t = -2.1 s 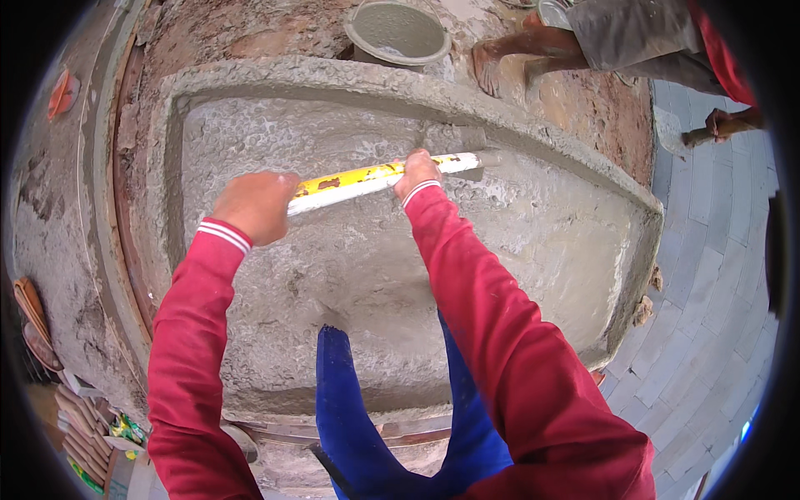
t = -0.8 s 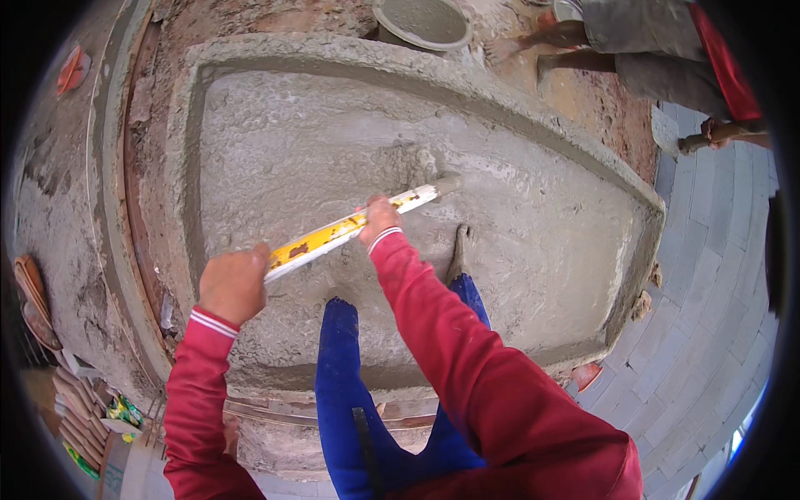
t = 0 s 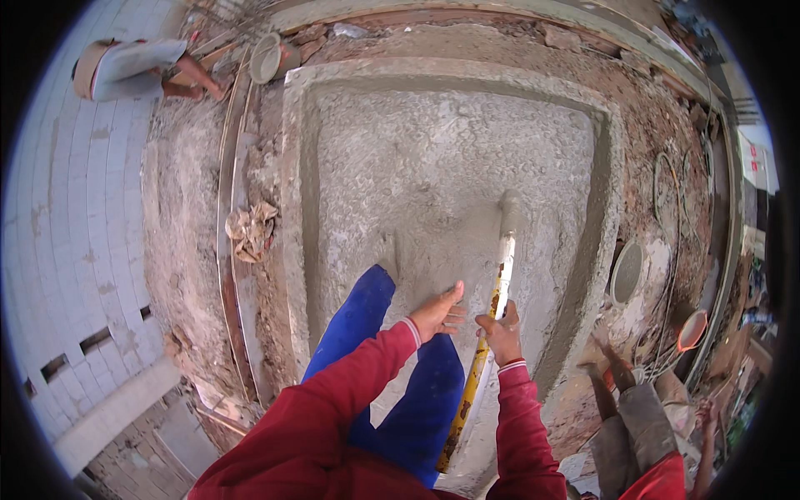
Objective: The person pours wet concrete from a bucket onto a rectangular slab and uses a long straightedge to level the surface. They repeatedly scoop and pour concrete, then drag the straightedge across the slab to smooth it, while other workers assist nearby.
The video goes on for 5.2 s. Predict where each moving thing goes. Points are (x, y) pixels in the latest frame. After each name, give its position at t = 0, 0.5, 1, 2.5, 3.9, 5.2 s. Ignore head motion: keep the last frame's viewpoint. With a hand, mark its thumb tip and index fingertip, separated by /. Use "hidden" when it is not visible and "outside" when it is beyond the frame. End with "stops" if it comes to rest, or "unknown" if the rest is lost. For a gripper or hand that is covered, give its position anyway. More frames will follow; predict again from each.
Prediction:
hoe with white and yellow handle: (500, 294) (364, 349) (342, 361) (345, 247) (465, 185) (440, 139)
left hand: (457, 286)/(461, 301) (369, 338)/(372, 342) (342, 367)/(345, 365) (345, 255)/(347, 254) (484, 179)/(467, 181) (450, 134)/(446, 138)
right hand: (481, 318)/(493, 305) (478, 387)/(477, 367) (335, 330)/(334, 326) (344, 181)/(337, 183) (549, 252)/(552, 240) (534, 188)/(535, 176)

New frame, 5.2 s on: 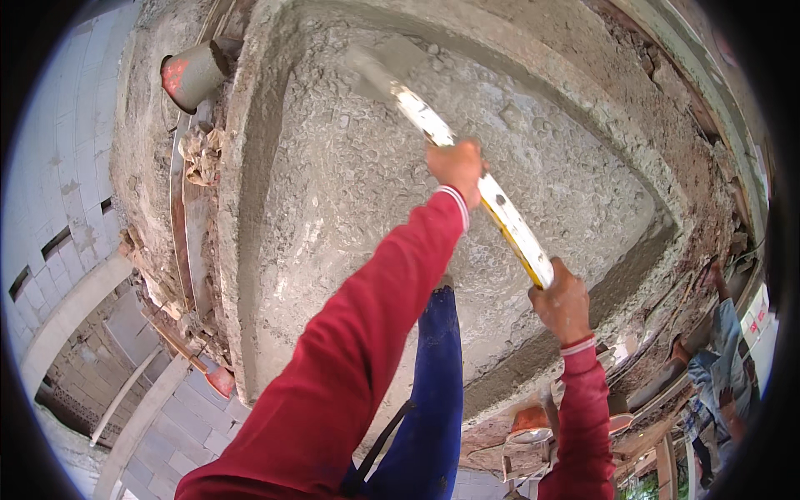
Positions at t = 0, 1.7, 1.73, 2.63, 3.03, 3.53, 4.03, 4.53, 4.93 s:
hoe with white and yellow handle: (450, 147) (326, 235) (327, 234) (294, 121) (297, 194) (296, 161) (391, 286) (323, 297) (344, 307)
left hand: (469, 144)/(461, 145) (328, 241)/(321, 221) (328, 249)/(322, 229) (307, 144)/(302, 134) (309, 210)/(301, 198) (320, 140)/(315, 141) (415, 311)/(410, 309) (347, 308)/(342, 307) (357, 309)/(357, 311)
right hand: (538, 288)/(550, 272) (298, 337)/(304, 336) (300, 342)/(306, 339) (267, 248)/(276, 238) (255, 308)/(259, 307) (290, 261)/(304, 256) (440, 409)/(452, 399) (415, 394)/(424, 379) (444, 364)/(445, 359)

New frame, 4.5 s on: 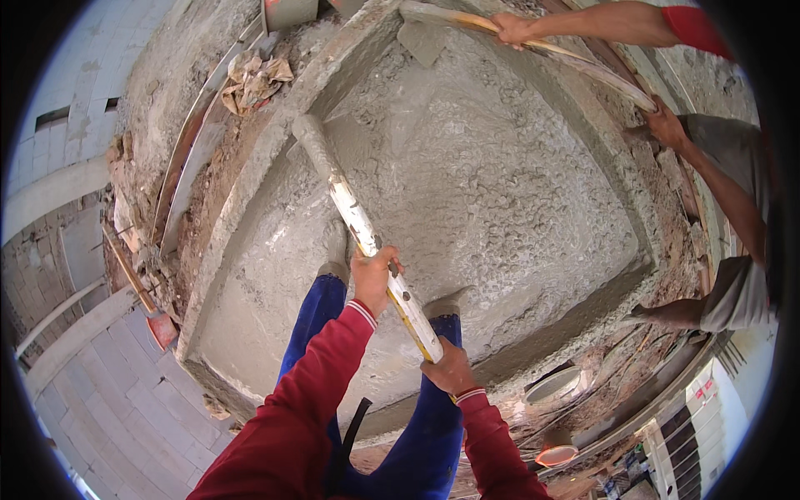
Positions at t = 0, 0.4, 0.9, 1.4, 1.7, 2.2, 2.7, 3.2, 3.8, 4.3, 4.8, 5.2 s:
hoe with white and yellow handle: (365, 235) (361, 263) (391, 134) (367, 218) (368, 269) (358, 273) (499, 332) (354, 309) (431, 363) (243, 370) (242, 375) (244, 385)
left hand: (393, 248)/(386, 247) (384, 263)/(381, 266) (390, 157)/(384, 141) (377, 230)/(365, 215) (383, 289)/(383, 286) (352, 258)/(354, 261) (517, 331)/(516, 335) (349, 291)/(352, 295) (451, 370)/(449, 371) (270, 363)/(273, 363) (240, 376)/(242, 376) (240, 381)/(238, 379)
right hand: (425, 359)/(435, 346) (446, 341)/(451, 334) (315, 241)/(316, 231) (328, 313)/(329, 315) (404, 372)/(411, 367) (435, 297)/(430, 288) (569, 410)/(571, 402) (432, 330)/(426, 322) (484, 465)/(496, 455) (259, 422)/(268, 409) (411, 438)/(413, 432) (377, 490)/(374, 487)

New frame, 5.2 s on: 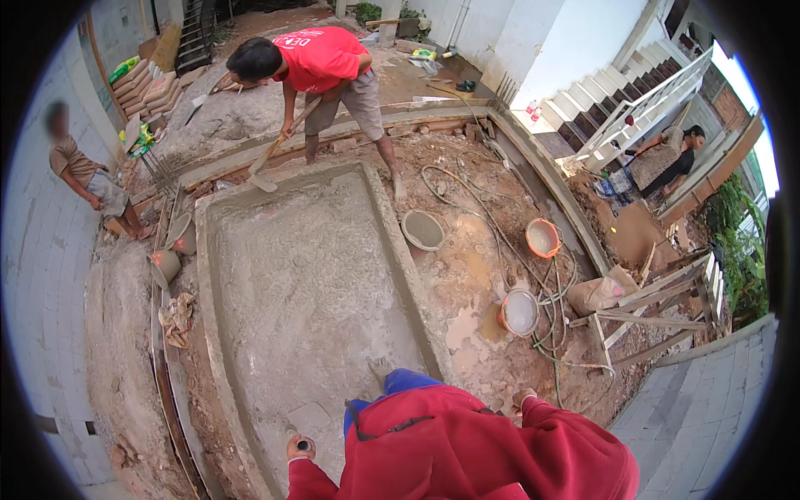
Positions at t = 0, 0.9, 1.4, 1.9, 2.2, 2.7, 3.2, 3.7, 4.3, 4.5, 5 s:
hoe with white and yellow handle: (304, 437) (322, 443) (351, 428) (372, 362) (385, 338) (402, 335) (423, 332) (442, 332) (422, 339) (412, 342) (433, 329)
left hand: (296, 434)/(294, 436) (337, 453)/(332, 453) (347, 440)/(342, 439) (358, 391)/(347, 390) (377, 360)/(368, 359) (404, 359)/(396, 360) (433, 356)/(424, 360) (467, 353)/(452, 359) (436, 347)/(419, 352) (419, 349)/(411, 352) (445, 336)/(430, 342)
right hand: (513, 396)/(510, 400) (497, 414)/(493, 416) (512, 443)/(506, 445) (516, 401)/(512, 403) (524, 416)/(521, 415) (539, 384)/(535, 386) (517, 319)/(510, 325) (519, 310)/(517, 317) (470, 348)/(461, 347) (498, 321)/(493, 321) (528, 315)/(522, 319)

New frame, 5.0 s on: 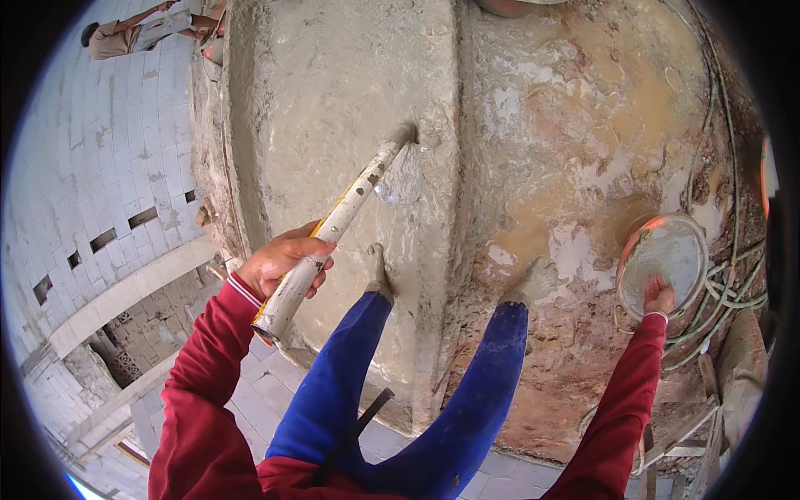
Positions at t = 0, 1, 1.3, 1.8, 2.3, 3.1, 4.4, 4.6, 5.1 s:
hoe with white and yellow handle: (350, 206) (267, 233) (321, 209) (324, 216) (341, 240) (367, 246) (313, 275) stops
left hand: (334, 248)/(339, 227) (241, 276)/(264, 264) (263, 305)/(268, 312) (285, 347)/(290, 347) (277, 367)/(283, 366) (199, 284)/(204, 282) (236, 298)/(238, 297) (236, 294)/(238, 293) (231, 287)/(234, 285)
right hand: (668, 283)/(658, 275) (264, 252)/(278, 243) (313, 224)/(328, 220) (333, 254)/(344, 253) (357, 286)/(370, 295) (379, 280)/(398, 279) (306, 325)/(319, 325) (285, 320)/(289, 314) (300, 326)/(307, 327)

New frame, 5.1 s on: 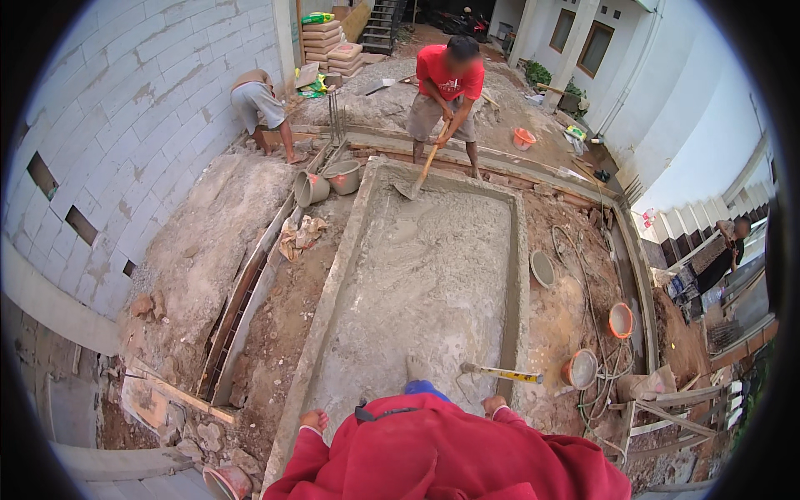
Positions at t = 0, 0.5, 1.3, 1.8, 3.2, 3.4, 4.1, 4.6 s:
left hand: (318, 410)/(322, 410) (315, 412)/(320, 412) (336, 401)/(337, 401) (405, 392)/(403, 394) (480, 328)/(479, 329) (435, 380)/(432, 381) (494, 442)/(490, 449) (504, 432)/(496, 433)
right hand: (487, 410)/(487, 412) (485, 410)/(484, 406) (490, 440)/(487, 444) (521, 462)/(518, 462) (558, 457)/(554, 460) (573, 415)/(569, 417) (574, 393)/(567, 398) (600, 379)/(600, 379)

